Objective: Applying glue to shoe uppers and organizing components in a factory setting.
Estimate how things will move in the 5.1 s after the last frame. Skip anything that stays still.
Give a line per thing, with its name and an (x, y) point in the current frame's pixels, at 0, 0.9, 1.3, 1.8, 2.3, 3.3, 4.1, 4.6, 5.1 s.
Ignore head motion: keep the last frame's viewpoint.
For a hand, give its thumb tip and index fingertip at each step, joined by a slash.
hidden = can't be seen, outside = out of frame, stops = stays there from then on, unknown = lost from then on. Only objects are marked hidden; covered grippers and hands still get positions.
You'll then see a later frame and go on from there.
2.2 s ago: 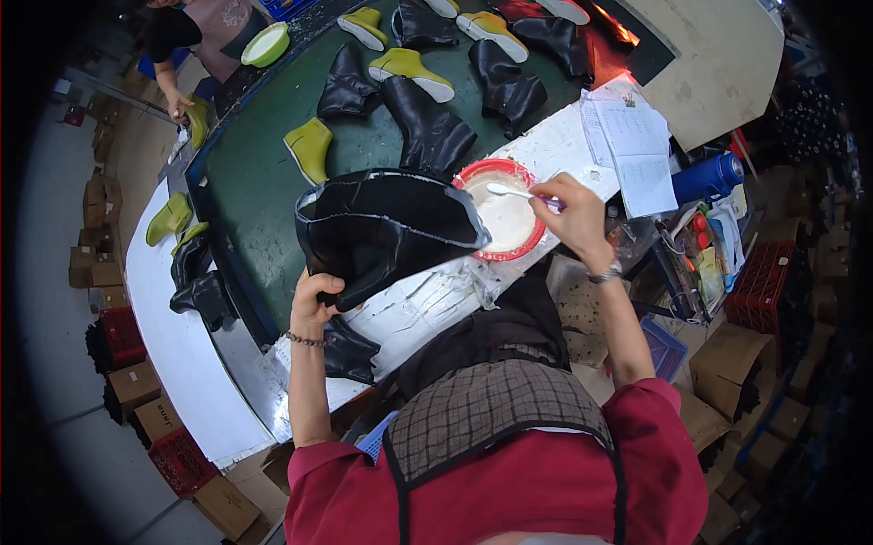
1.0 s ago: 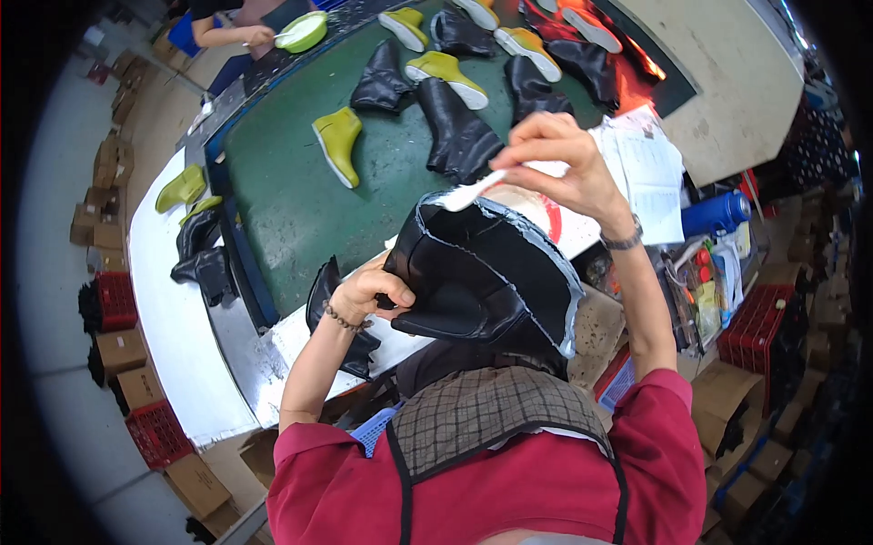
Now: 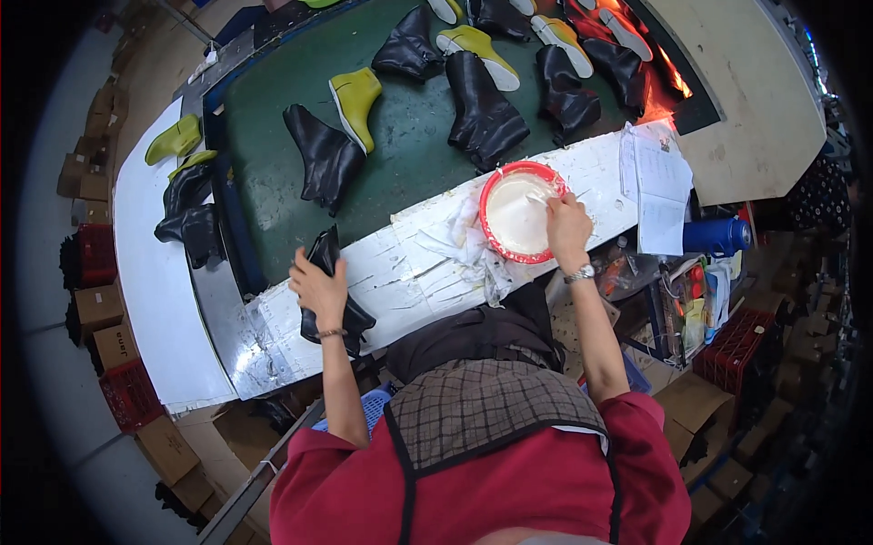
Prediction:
black leather boot upper: (334, 297) (384, 281) (372, 285) (400, 280) (455, 294) (448, 253) (443, 149) (518, 225) (513, 227)
white and purple toothbrush: (546, 200) (541, 204) (568, 225) (563, 243) (549, 221) (544, 164) (467, 226) (585, 119) (593, 116)
left hand: (336, 264)/(299, 249) (425, 299)/(389, 243) (414, 271)/(375, 233) (407, 237)/(403, 227) (480, 251)/(474, 237) (466, 210)/(465, 208) (457, 229)/(398, 151) (432, 239)/(477, 212) (423, 239)/(461, 213)
right hand: (551, 211)/(551, 207) (532, 209)/(533, 210) (584, 236)/(584, 228) (582, 253)/(581, 249) (572, 236)/(575, 225) (554, 191)/(554, 175) (468, 230)/(471, 203) (525, 171)/(588, 125) (563, 138)/(598, 124)

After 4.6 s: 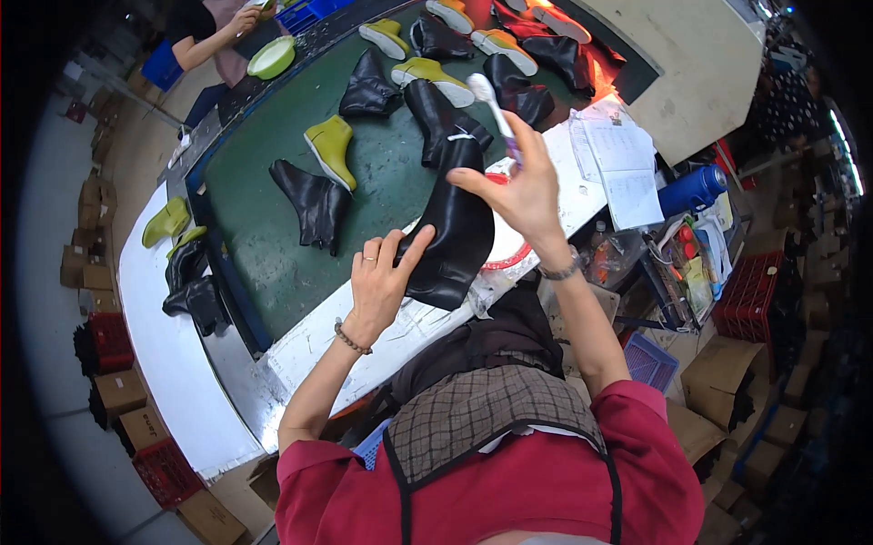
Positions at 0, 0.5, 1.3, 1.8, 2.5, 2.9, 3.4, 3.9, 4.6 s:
black leather boot upper: (452, 225) (446, 231) (449, 208) (432, 167) (383, 155) (373, 206) (403, 232) (418, 242) (467, 278)
white and purple toothbrush: (496, 114) (518, 111) (525, 199) (521, 203) (511, 207) (517, 224) (492, 190) (504, 189) (461, 192)
left hand: (399, 262)/(429, 228) (392, 264)/(416, 232) (424, 258)/(419, 209) (425, 212)/(394, 165) (382, 195)/(361, 169) (344, 263)/(354, 248) (353, 272)/(377, 264) (361, 289)/(376, 273) (411, 309)/(431, 277)
right hand: (453, 178)/(504, 119) (493, 140)/(525, 117) (547, 213)/(548, 203) (545, 221)/(548, 204) (529, 221)/(526, 215) (528, 228)/(529, 230) (526, 196)/(521, 180) (536, 196)/(530, 180) (491, 185)/(488, 173)

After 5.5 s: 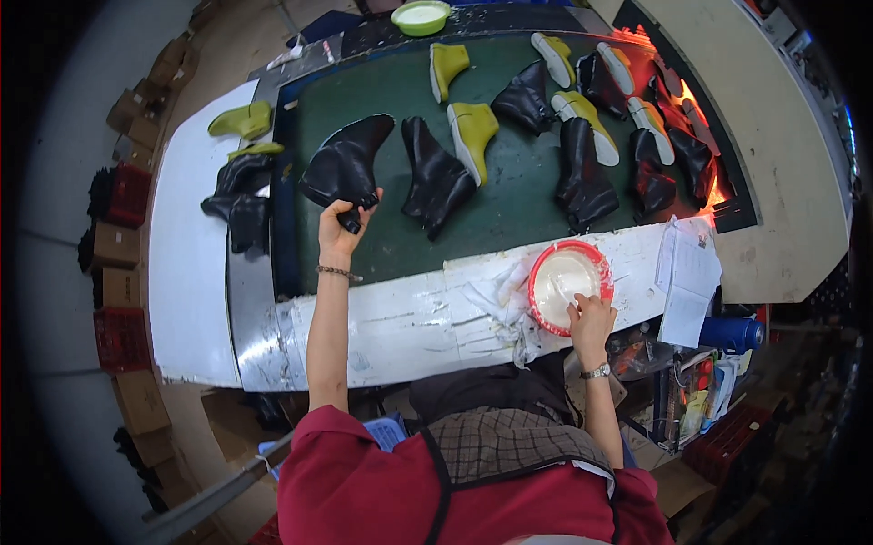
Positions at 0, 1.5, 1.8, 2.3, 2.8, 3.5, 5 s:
black leather boot upper: (345, 166) (398, 89) stops
white and purple toothbrush: (566, 297) (579, 323) stops
blue ballpoint pen: hidden hidden (722, 361) (705, 341) (703, 347) (702, 346) hidden
left hand: (349, 203)/(368, 187) (557, 182)/(569, 174) (662, 302)/(674, 304) (661, 310)/(678, 301) (660, 309)/(678, 301) (659, 309)/(677, 302) (495, 336)/(504, 334)
right hand: (576, 309)/(578, 301) (721, 383)/(721, 383) (727, 349)/(725, 346) (720, 350)/(706, 334) (699, 332)/(699, 331) (692, 329)/(693, 331) (681, 375)/(686, 377)

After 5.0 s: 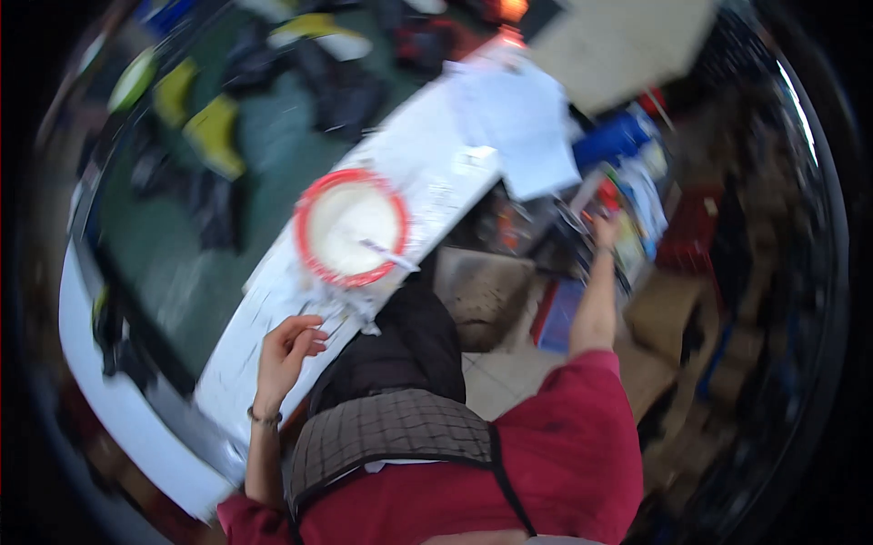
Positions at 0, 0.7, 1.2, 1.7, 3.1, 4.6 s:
bright blue plastic basket: hidden (326, 533) (371, 480) (346, 487) (595, 331) (530, 364)
left hand: (310, 332)/(321, 322) (258, 397)/(293, 408) (411, 509)/(410, 506) (386, 521)/(374, 513) (496, 430)/(495, 418) (512, 508)/(506, 504)
right hand: (594, 216)/(601, 214) (354, 178)/(376, 198) (330, 363)/(339, 356) (500, 372)/(504, 368) (563, 360)/(563, 359) (558, 358)/(560, 354)

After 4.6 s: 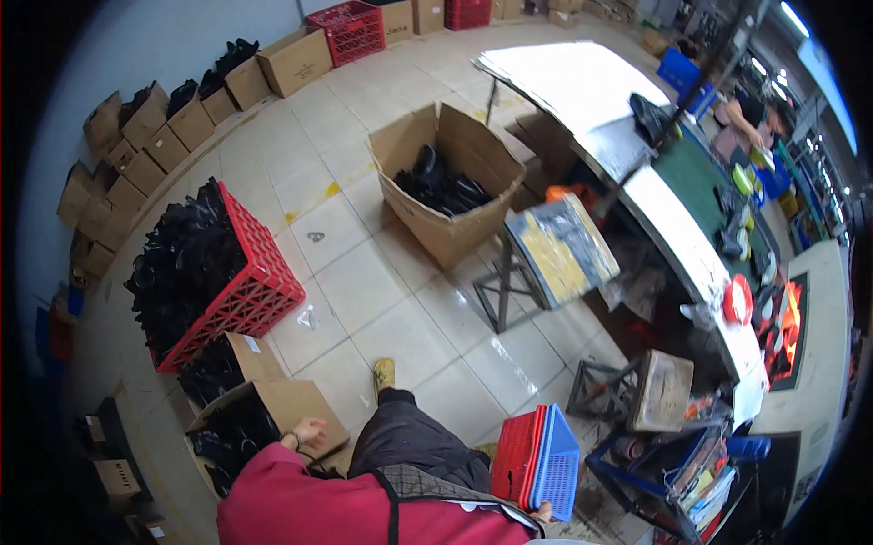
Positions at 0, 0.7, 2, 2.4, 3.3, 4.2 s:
bright blue plastic basket: (558, 463) (426, 295) (351, 90) (375, 51) (371, 25) (411, 17)
small red plastic basket: (516, 458) (392, 278) hidden (367, 57) hidden (394, 25)
left hand: (321, 430)/(326, 422) (254, 219)/(257, 214) (269, 100)/(272, 101) (284, 96)/(287, 97) (296, 67)/(296, 70) (339, 28)/(340, 30)
right hand: (540, 496)/(534, 499) (471, 334)/(469, 346) (385, 91)/(385, 99) (392, 55)/(392, 61) (379, 32)/(380, 36) (404, 29)/(404, 32)

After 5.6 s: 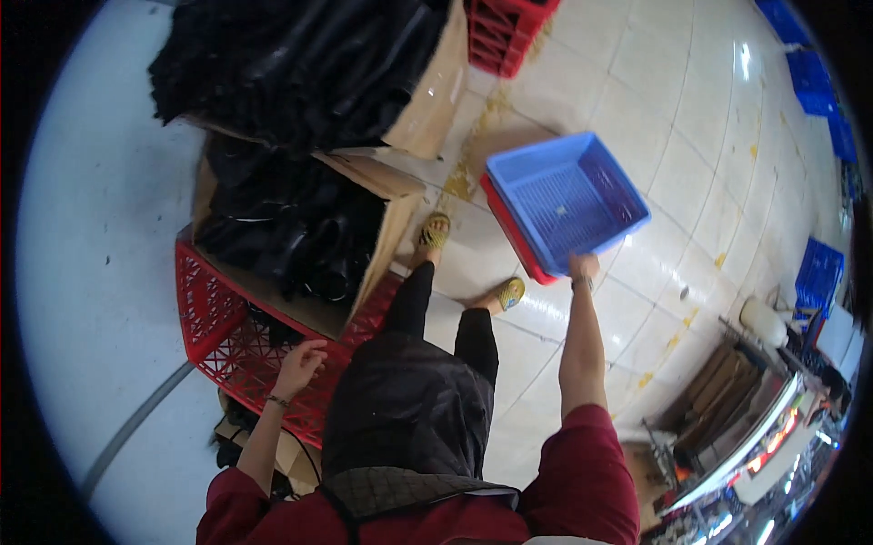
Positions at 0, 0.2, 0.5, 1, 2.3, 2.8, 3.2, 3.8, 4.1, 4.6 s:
bright blue plastic basket: (569, 202) (556, 207) (565, 248) (594, 314) (557, 358) (586, 334) stops
pale blue plastic basket: hidden hidden (514, 278) (552, 364) (486, 326) (470, 317) (463, 300) (449, 298) stops
small red plastic basket: (511, 232) (556, 219) stops
left hand: (319, 359)/(324, 345) (317, 351)/(323, 339) (474, 288)/(477, 277) (567, 343)/(554, 326) (445, 339)/(435, 335) (434, 346)/(424, 340) (452, 352)/(440, 336) (358, 422)/(368, 416) (374, 400)/(367, 395) (307, 442)/(296, 435)
right hand: (572, 256)/(576, 262) (555, 267)/(557, 271) (587, 316)/(583, 330) (605, 394)/(603, 394) (590, 407)/(589, 411) (584, 390)/(584, 394) (580, 389)/(589, 382) (363, 343)/(372, 328) (365, 336)/(371, 322) (366, 333)/(371, 321)

